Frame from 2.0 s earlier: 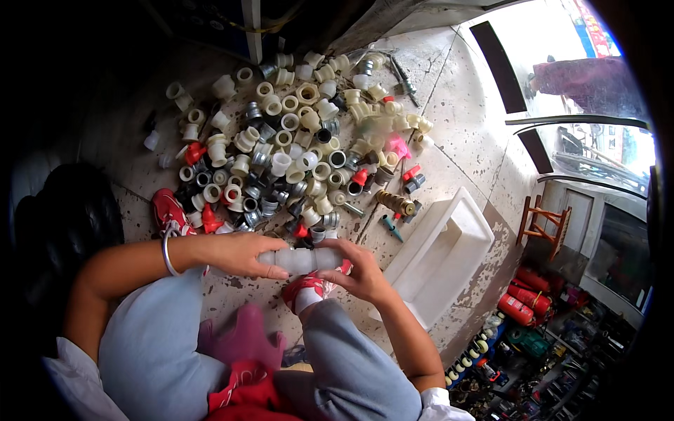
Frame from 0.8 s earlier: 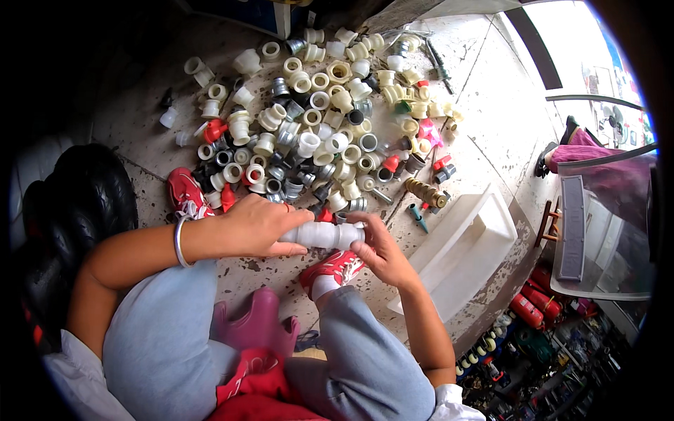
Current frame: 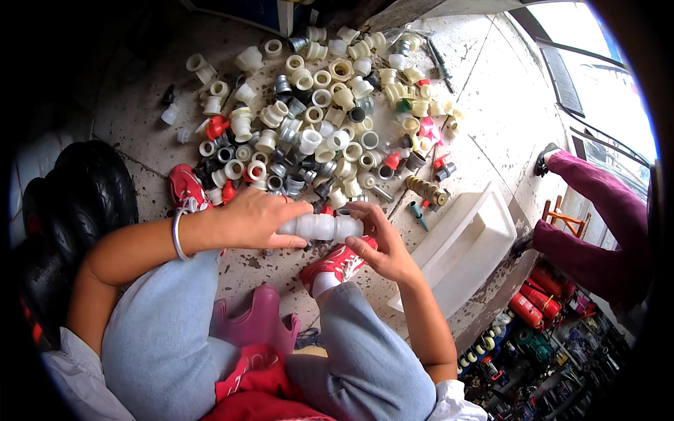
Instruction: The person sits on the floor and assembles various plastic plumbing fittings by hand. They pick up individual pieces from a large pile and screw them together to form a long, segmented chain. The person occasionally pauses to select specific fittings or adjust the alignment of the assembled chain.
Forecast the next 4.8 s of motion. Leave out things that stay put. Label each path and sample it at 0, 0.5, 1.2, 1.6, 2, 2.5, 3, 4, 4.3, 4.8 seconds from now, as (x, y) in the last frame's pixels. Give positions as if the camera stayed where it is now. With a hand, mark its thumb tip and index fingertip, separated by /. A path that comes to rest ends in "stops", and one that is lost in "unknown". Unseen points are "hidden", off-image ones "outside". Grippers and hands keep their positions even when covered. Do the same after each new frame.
translucent white chain of fittings: (303, 225) (298, 226) (288, 221) (281, 217) (281, 207) (277, 212) (277, 215) (290, 210) stops
translucent white threaded fitting: (350, 228) (345, 232) (335, 225) (327, 217) (325, 206) (319, 211) (319, 217) (326, 206) stops
left hand: (301, 249)/(307, 210) (300, 247)/(305, 209) (289, 243)/(293, 206) (282, 243)/(288, 206) (279, 234)/(285, 197) (279, 234)/(281, 200) (278, 238)/(279, 206) (293, 231)/(294, 208) (287, 234)/(292, 196) (291, 233)/(290, 199)
right hand: (352, 227)/(350, 206) (354, 226)/(351, 206) (337, 226)/(334, 206) (326, 226)/(327, 197) (311, 224)/(319, 190) (353, 159)/(361, 139) (406, 132)/(407, 117) (354, 214)/(350, 185) (351, 201)/(344, 208) (350, 218)/(352, 196)

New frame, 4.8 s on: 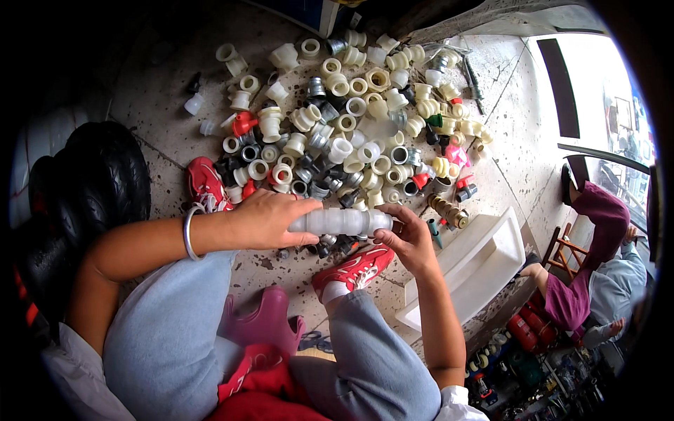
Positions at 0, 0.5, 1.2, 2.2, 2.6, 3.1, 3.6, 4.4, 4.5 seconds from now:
translucent white chain of fittings: (314, 221) (312, 222) (312, 224) (311, 222) (310, 223) (306, 220) (299, 219) (292, 225) (299, 235)
translucent white threaded fitting: (354, 222) (352, 224) (353, 227) (352, 224) (350, 226) (346, 224) (340, 225) (329, 224) (332, 237)
translucent white threaded fitting: (379, 222) (374, 226) (376, 229) (374, 228) (372, 228) (368, 226) (359, 227) (351, 222) (353, 238)
left hand: (315, 243)/(316, 207) (311, 243)/(317, 205) (310, 246)/(319, 207) (311, 244)/(318, 206) (308, 245)/(316, 208) (305, 243)/(313, 204) (299, 240)/(307, 203) (293, 246)/(297, 219) (292, 256)/(298, 228)
right hand: (376, 233)/(378, 210) (374, 224)/(373, 221) (386, 222)/(380, 202) (381, 227)/(379, 206) (376, 230)/(374, 209) (373, 226)/(372, 203) (366, 223)/(359, 217) (366, 150)/(358, 135) (368, 141)/(355, 130)

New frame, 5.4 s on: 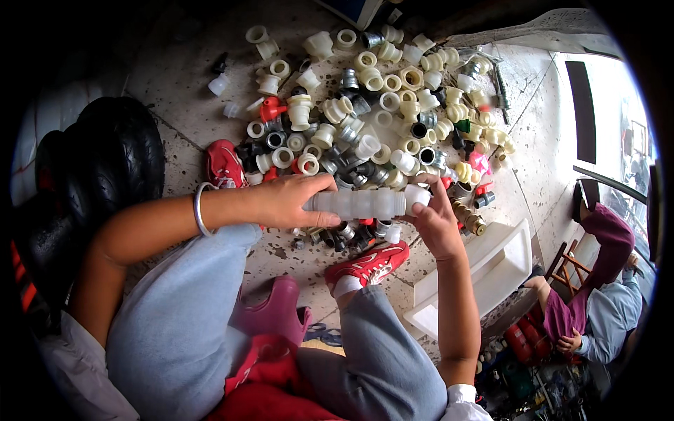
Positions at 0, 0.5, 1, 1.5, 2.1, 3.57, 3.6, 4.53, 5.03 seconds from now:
translucent white chain of fittings: (333, 204) (335, 208) (331, 203) (329, 207) (329, 208) (331, 212) (331, 211) (340, 207) (405, 261)
translucent white threaded fitting: (391, 204) (387, 211) (380, 210) (375, 216) (376, 220) (378, 226) (380, 222) hidden hidden
translucent white threaded fitting: (417, 199) (413, 214) (404, 214) (400, 222) (399, 226) (401, 231) (402, 227) (401, 222) (446, 279)
left hand: (336, 224)/(330, 197) (337, 227)/(329, 201) (328, 227)/(324, 193) (326, 230)/(322, 196) (326, 229)/(322, 194) (328, 234)/(325, 198) (328, 234)/(325, 199) (332, 228)/(326, 193) (373, 285)/(398, 253)
right hand: (415, 204)/(417, 185) (403, 233)/(411, 199) (400, 232)/(408, 196) (397, 233)/(400, 207) (410, 219)/(406, 197) (411, 226)/(411, 205) (411, 226)/(410, 205) (412, 223)/(406, 221) (460, 288)/(452, 275)

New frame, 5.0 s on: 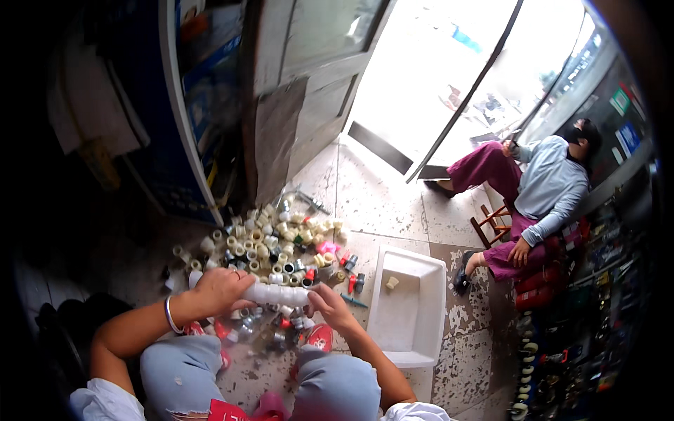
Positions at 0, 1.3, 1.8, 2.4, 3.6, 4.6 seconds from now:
translucent white chain of fittings: (258, 293) (211, 324) (212, 322) (236, 318) (237, 326) (234, 331)
translucent white threaded fitting: (302, 298) (268, 311) (263, 313) (283, 295) (278, 311) (274, 319)
translucent white threaded fitting: hidden hidden hidden (309, 287) (297, 307) (293, 317)
left hand: (252, 309)/(246, 286) (220, 346)/(207, 316) (217, 339)/(206, 312) (238, 333)/(229, 317) (239, 340)/(226, 319) (234, 345)/(223, 320)
right hand: (309, 295)/(306, 295) (342, 231)/(343, 227) (346, 248)/(348, 241) (321, 276)/(304, 271) (303, 316)/(296, 298) (301, 306)/(293, 295)

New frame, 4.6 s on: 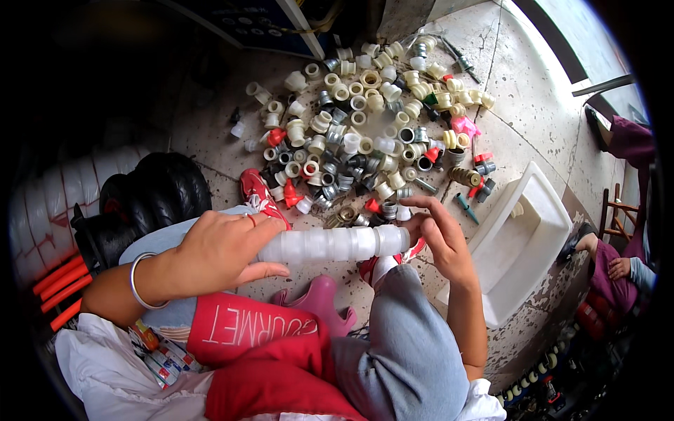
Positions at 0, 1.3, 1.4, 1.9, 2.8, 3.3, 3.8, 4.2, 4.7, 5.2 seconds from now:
translucent white chain of fittings: (291, 247) (287, 243) (285, 238) (278, 239) (317, 189) (305, 154) (307, 164) (309, 167) (306, 168) (302, 168)
translucent white threaded fitting: (362, 243) (361, 240) (358, 235) (351, 234) hidden hidden hidden hidden hidden hidden
translucent white threaded fitting: (393, 240) (389, 237) (386, 233) (382, 232) (376, 195) (344, 121) (345, 143) (356, 162) (353, 172) (351, 168)
translucent white threaded fitting: hidden hidden hidden hidden hidden (369, 59) (381, 119) (380, 163) (385, 180) (377, 172)
left hand: (284, 273)/(277, 227) (284, 268)/(278, 224) (282, 267)/(277, 223) (275, 268)/(269, 221) (341, 212)/(347, 182) (327, 156)/(325, 138) (332, 166)/(326, 147) (339, 182)/(333, 151) (333, 185)/(336, 153) (330, 186)/(332, 153)
right hand: (413, 230)/(407, 201) (406, 228)/(397, 220) (401, 236)/(392, 222) (390, 237)/(382, 221) (382, 180)/(385, 186) (373, 66)/(370, 55) (384, 120)/(388, 106) (381, 176)/(390, 155) (385, 190)/(387, 180) (378, 175)/(381, 171)

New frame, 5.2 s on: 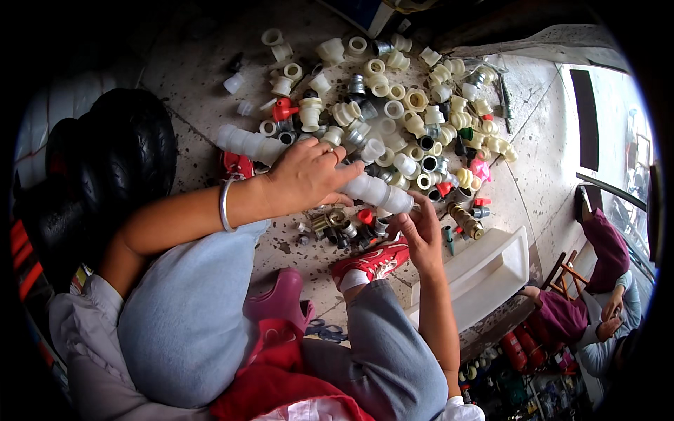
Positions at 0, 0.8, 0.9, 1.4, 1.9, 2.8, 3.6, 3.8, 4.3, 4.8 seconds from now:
translucent white chain of fittings: (312, 168) (310, 168) (309, 169) (309, 167) (307, 171) (300, 161) (300, 167) (307, 176) (313, 183) (316, 177)
translucent white threaded fitting: (375, 192) (370, 196) (370, 194) (369, 197) (368, 199) (360, 192) (358, 181) (364, 191) (360, 197) (363, 197)
translucent white threaded fitting: (398, 202) (392, 205) (392, 203) (390, 206) (388, 209) (380, 202) (382, 187) (388, 197) (381, 204) (384, 206)
translucent white threaded fitting: hidden hidden hidden hidden hidden hidden (441, 166) (419, 202) (404, 210) (405, 215)
left hand: (342, 201)/(358, 166) (338, 203)/(356, 169) (338, 203)/(354, 169) (336, 203)/(355, 170) (336, 205)/(353, 173) (334, 198)/(349, 163) (331, 199)/(337, 158) (338, 208)/(343, 167) (333, 213)/(340, 174) (333, 208)/(347, 172)
right hand: (402, 210)/(400, 199) (390, 218)/(389, 210) (401, 208)/(394, 205) (395, 211)/(392, 206) (392, 211)/(388, 211) (391, 198)/(377, 219) (438, 167)/(444, 148) (429, 210)/(432, 186) (411, 217)/(410, 203) (424, 211)/(409, 210)

